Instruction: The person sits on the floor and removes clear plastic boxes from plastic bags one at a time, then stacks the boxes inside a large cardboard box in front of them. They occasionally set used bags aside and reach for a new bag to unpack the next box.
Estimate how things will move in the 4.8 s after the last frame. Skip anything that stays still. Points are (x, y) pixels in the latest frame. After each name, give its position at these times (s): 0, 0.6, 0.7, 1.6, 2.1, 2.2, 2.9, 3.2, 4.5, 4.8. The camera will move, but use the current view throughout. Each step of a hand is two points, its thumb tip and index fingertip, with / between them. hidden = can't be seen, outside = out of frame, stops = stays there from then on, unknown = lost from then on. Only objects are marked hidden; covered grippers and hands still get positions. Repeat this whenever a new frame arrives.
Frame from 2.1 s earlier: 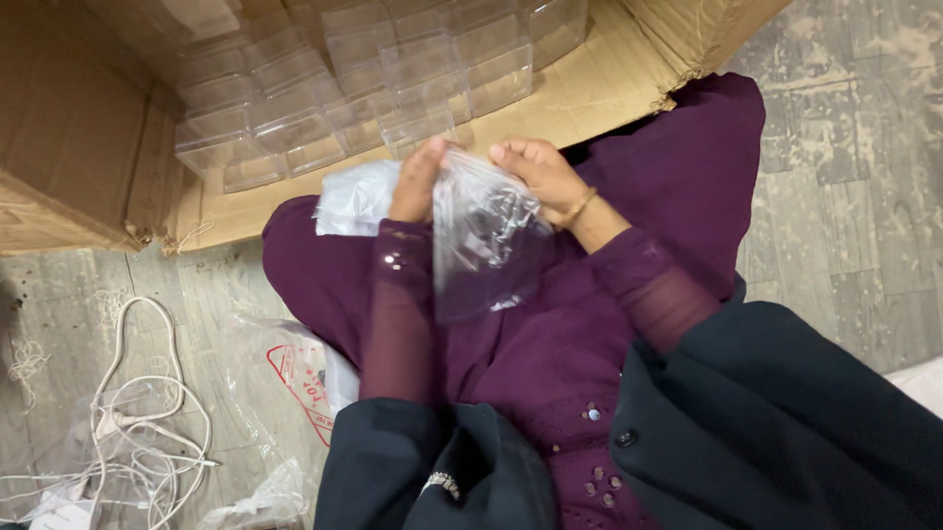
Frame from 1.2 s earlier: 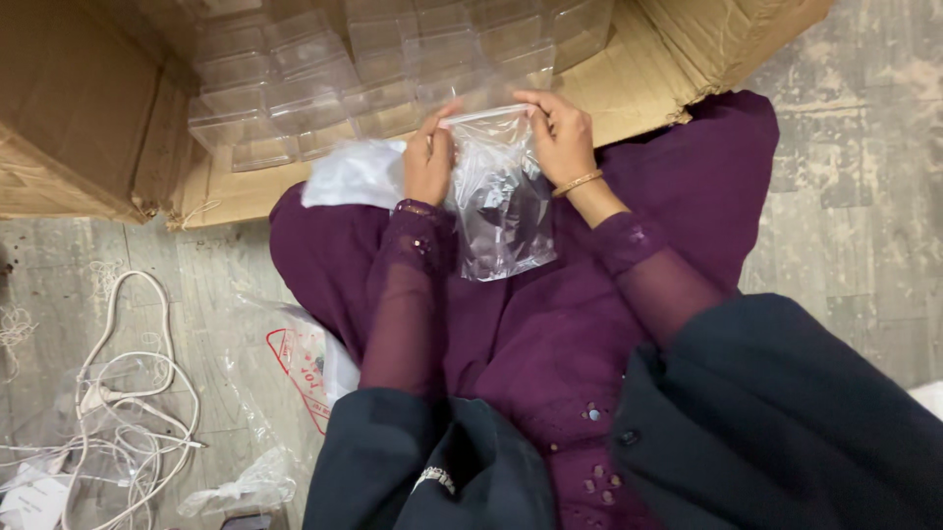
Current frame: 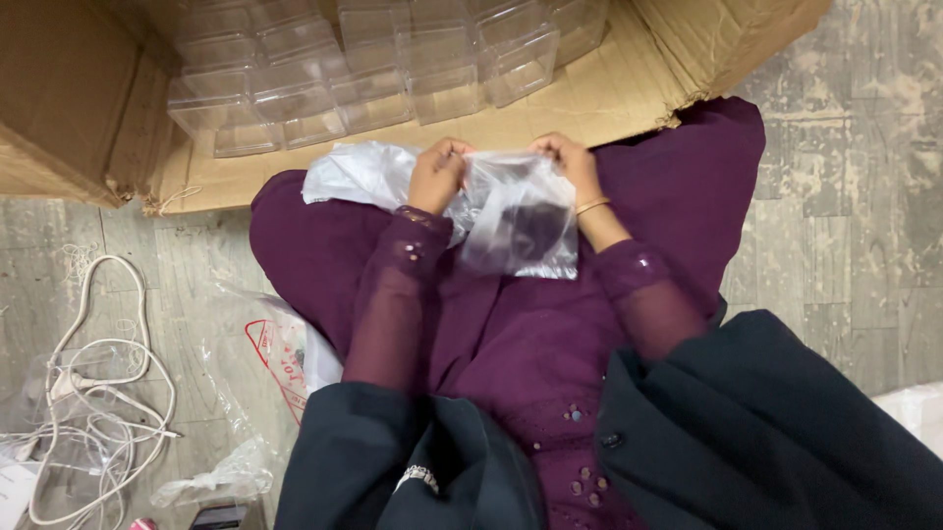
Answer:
bunch of plastic bags: (365, 177) (418, 170) (421, 170) (418, 157) (379, 162) (383, 167) (424, 155) (410, 152) (254, 4) (319, 34)
large cardboard box: (376, 77) (376, 77) (376, 77) (376, 77) (389, 43) (393, 47) (399, 52) (402, 49) (407, 60) (407, 60)
clear plastic bag: (519, 213) (587, 244) (628, 217) hidden hidden hidden hidden hidden hidden hidden
clear plastic box: (523, 213) (596, 261) (635, 235) hidden hidden hidden hidden hidden hidden hidden
left hand: (461, 153)/(472, 149) (546, 141)/(541, 147) (545, 139)/(542, 139) (490, 141)/(499, 91) (442, 125)/(440, 120) (449, 132)/(445, 126) (493, 165)/(491, 162) (483, 153)/(479, 151) outside outside
right hand: (539, 142)/(532, 140) (610, 185)/(581, 185) (663, 157)/(638, 154) (756, 68)/(764, 46) (530, 117)/(530, 85) (534, 141)/(534, 110) (585, 153)/(547, 123) (592, 148)/(561, 122) (597, 95)/(596, 52) outside

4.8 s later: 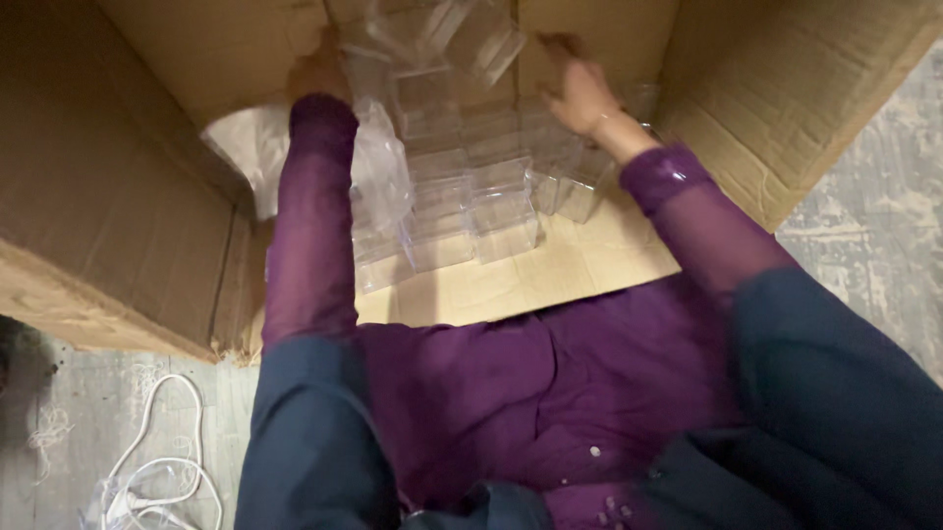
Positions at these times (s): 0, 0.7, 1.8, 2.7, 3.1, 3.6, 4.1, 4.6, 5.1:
bunch of plastic bags: (368, 169) (331, 282) (330, 236) (300, 291) (242, 427) (394, 272) (380, 275) (401, 295) (232, 428)
clear plastic box: hidden hidden hidden (652, 230) (599, 261) (643, 192) (584, 144) hidden hidden
clear plastic box base: hidden hidden hidden hidden hidden hidden (503, 287) (415, 222) (304, 423)
clear plastic lid: hidden hidden hidden hidden hidden hidden hidden (483, 141) (652, 231)
left hand: (332, 59)/(325, 15) (439, 272)/(418, 237) (304, 144)/(256, 125) (393, 316)/(364, 290) (376, 355)/(364, 326) (536, 235)/(541, 212) (493, 293)/(480, 247) (386, 257)/(399, 230) (256, 459)/(263, 415)
right hand: (529, 81)/(535, 16) (541, 112)/(549, 49) (481, 95)/(505, 32) (654, 251)/(690, 205) (626, 274)/(633, 226) (655, 188)/(681, 149) (605, 125)/(606, 84) (508, 154)/(490, 122) (688, 228)/(690, 201)

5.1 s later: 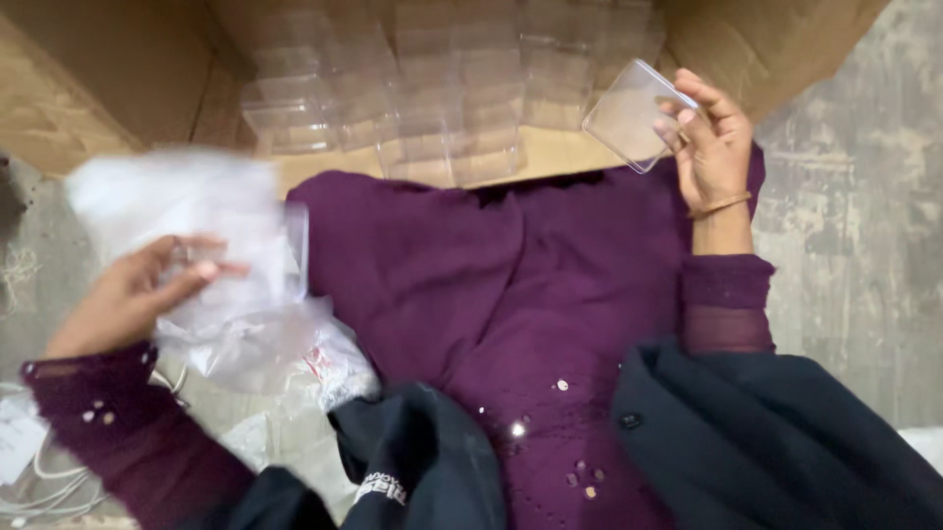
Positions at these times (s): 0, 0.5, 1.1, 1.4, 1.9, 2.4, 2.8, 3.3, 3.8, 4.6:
bunch of plastic bags: (199, 236) (363, 227) (397, 251) (396, 247) (395, 248) (395, 247) (394, 247) (397, 243) (399, 235) (390, 209)
clear plastic box base: (273, 250) (508, 216) (495, 226) (499, 221) (503, 226) (507, 224) (509, 226) (518, 222) (521, 215) (554, 118)
clear plastic lid: (639, 115) (523, 186) (532, 239) (538, 241) (544, 237) (543, 237) (546, 238) (551, 233) (552, 226) hidden
left hand: (220, 263)/(232, 240) (476, 197)/(473, 199) (478, 214)/(501, 212) (486, 214)/(509, 212) (496, 214)/(518, 215) (499, 214)/(521, 215) (501, 213)/(521, 215) (512, 207)/(532, 212) (519, 201)/(532, 203) (519, 193)/(530, 143)
right hand: (676, 111)/(681, 82) (565, 197)/(551, 186) (531, 285)/(550, 177) (530, 294)/(543, 185) (535, 294)/(554, 184) (534, 294)/(552, 188) (538, 295)/(558, 188) (540, 290)/(561, 184) (534, 284)/(562, 178) (574, 140)/(578, 108)

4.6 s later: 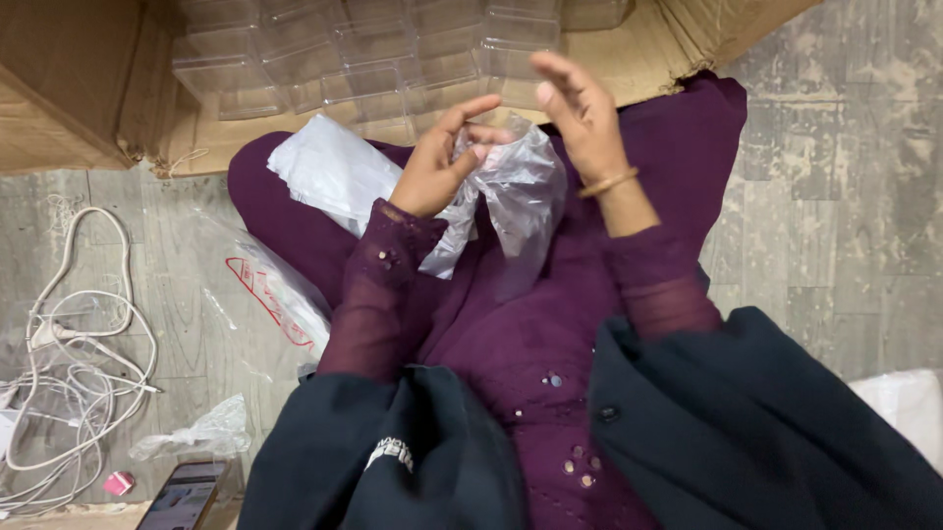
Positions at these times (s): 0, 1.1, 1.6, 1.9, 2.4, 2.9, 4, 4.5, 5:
bunch of plastic bags: (348, 177) (410, 203) (460, 213) (468, 217) (493, 225) (498, 227) (503, 223) stops
clear plastic bag: (519, 191) (494, 173) (506, 155) (515, 168) (751, 187) (798, 76) hidden hidden hidden
clear plastic box: (449, 106) (449, 106) (495, 130) (500, 151) (759, 187) (802, 68) hidden hidden hidden
clear plastic bag: hidden hidden hidden hidden hidden hidden (526, 154) (545, 137) (525, 100)
left hand: (486, 152)/(494, 96) (426, 126)/(421, 127) (446, 121)/(453, 107) (462, 119)/(459, 122) (525, 105)/(529, 107) (524, 99)/(534, 99) (527, 118)/(526, 119) (482, 90)/(475, 109) (475, 63)/(480, 26)
right hand: (542, 91)/(545, 55) (539, 94)/(532, 95) (536, 96)/(529, 87) (531, 111)/(520, 112) (830, 146)/(795, 141) (860, 97)/(844, 95) (555, 129)/(553, 125) (615, 121)/(601, 126) (576, 72)/(558, 31)

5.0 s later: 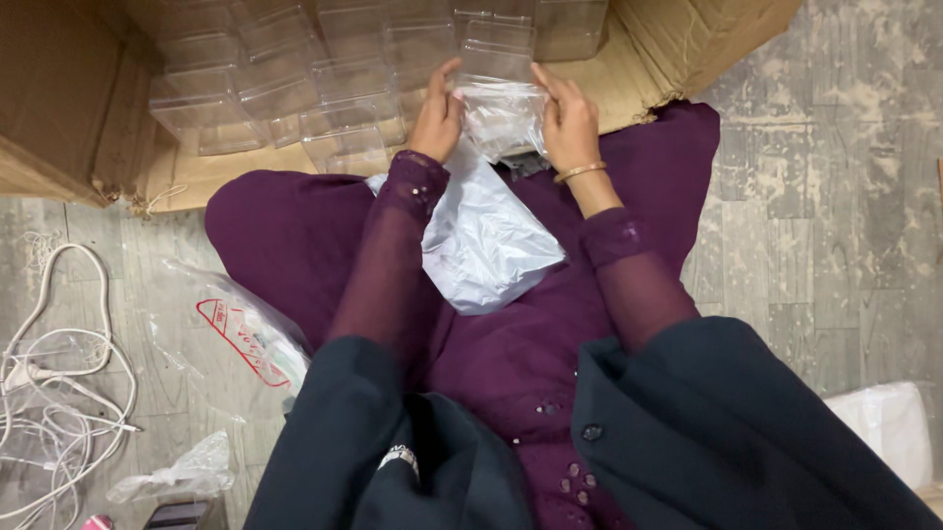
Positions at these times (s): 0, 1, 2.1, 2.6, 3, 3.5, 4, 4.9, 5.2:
bunch of plastic bags: (483, 238) (486, 250) (548, 157) (523, 203) (520, 206) (428, 221) (449, 209) (512, 218) (530, 216)
clear plastic box base: (501, 110) (551, 165) hidden hidden hidden hidden hidden hidden hidden
clear plastic bag: (504, 125) (548, 150) hidden hidden hidden hidden hidden hidden hidden
clear plastic bag: hidden hidden hidden (519, 144) (510, 171) (453, 227) (463, 196) (607, 223) (728, 238)
clear plastic box: hidden hidden hidden hidden hidden (447, 93) (445, 126) (608, 240) (726, 238)
left hand: (455, 91)/(458, 56) (519, 77)/(521, 73) (533, 118)/(510, 112) (507, 121)/(499, 111) (478, 134)/(489, 145) (384, 163)/(374, 174) (392, 128)/(387, 114) (508, 128)/(512, 134) (519, 138)/(530, 128)
right hand: (552, 99)/(533, 60) (588, 93)/(540, 110) (637, 143)/(627, 103) (557, 142)/(562, 131) (541, 135)/(528, 126) (484, 134)/(476, 130) (484, 108)/(471, 89) (648, 168)/(624, 168) (797, 195)/(786, 203)

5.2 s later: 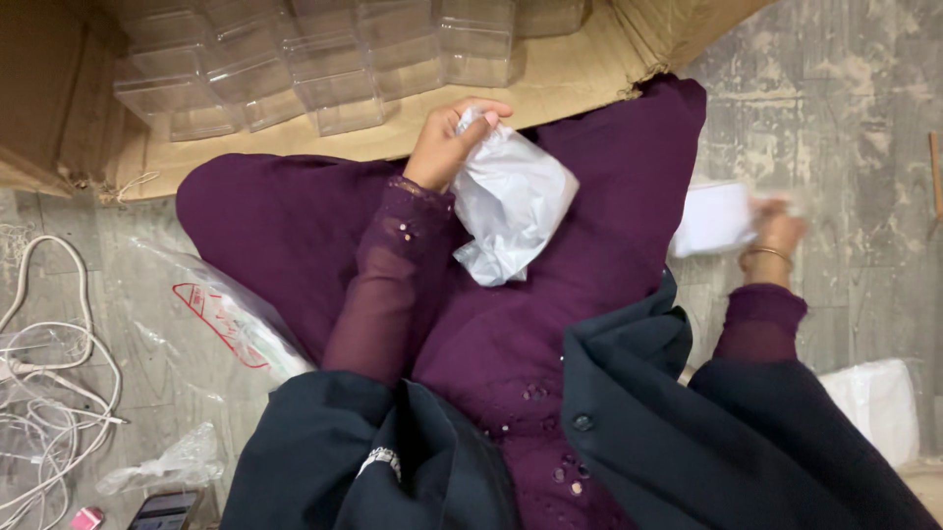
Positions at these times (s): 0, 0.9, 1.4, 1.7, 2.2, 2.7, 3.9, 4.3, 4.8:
bunch of plastic bags: (510, 199) (525, 211) (493, 196) (491, 171) (506, 189) (501, 206) (522, 233) (522, 230) (524, 224)
clear plastic bag: hidden (521, 152) (498, 145) (500, 129) (512, 162) (516, 188) (733, 241) hidden hidden
clear plastic box: (476, 53) (476, 53) (476, 53) (476, 53) (506, 109) (511, 170) (734, 236) hidden hidden
left hand: (496, 118)/(507, 108) (506, 109)/(504, 121) (448, 90)/(445, 105) (446, 70)/(437, 55) (459, 98)/(461, 75) (457, 133)/(464, 132) (526, 109)/(535, 101) (520, 111)/(539, 112) (502, 127)/(513, 137)
right hand: (783, 172)/(773, 180) (547, 132)/(541, 129) (581, 93)/(569, 116) (531, 44)/(527, 8) (552, 90)/(548, 63) (549, 116)/(541, 116) (790, 185)/(778, 198) (700, 104)/(729, 70) (546, 137)/(536, 135)

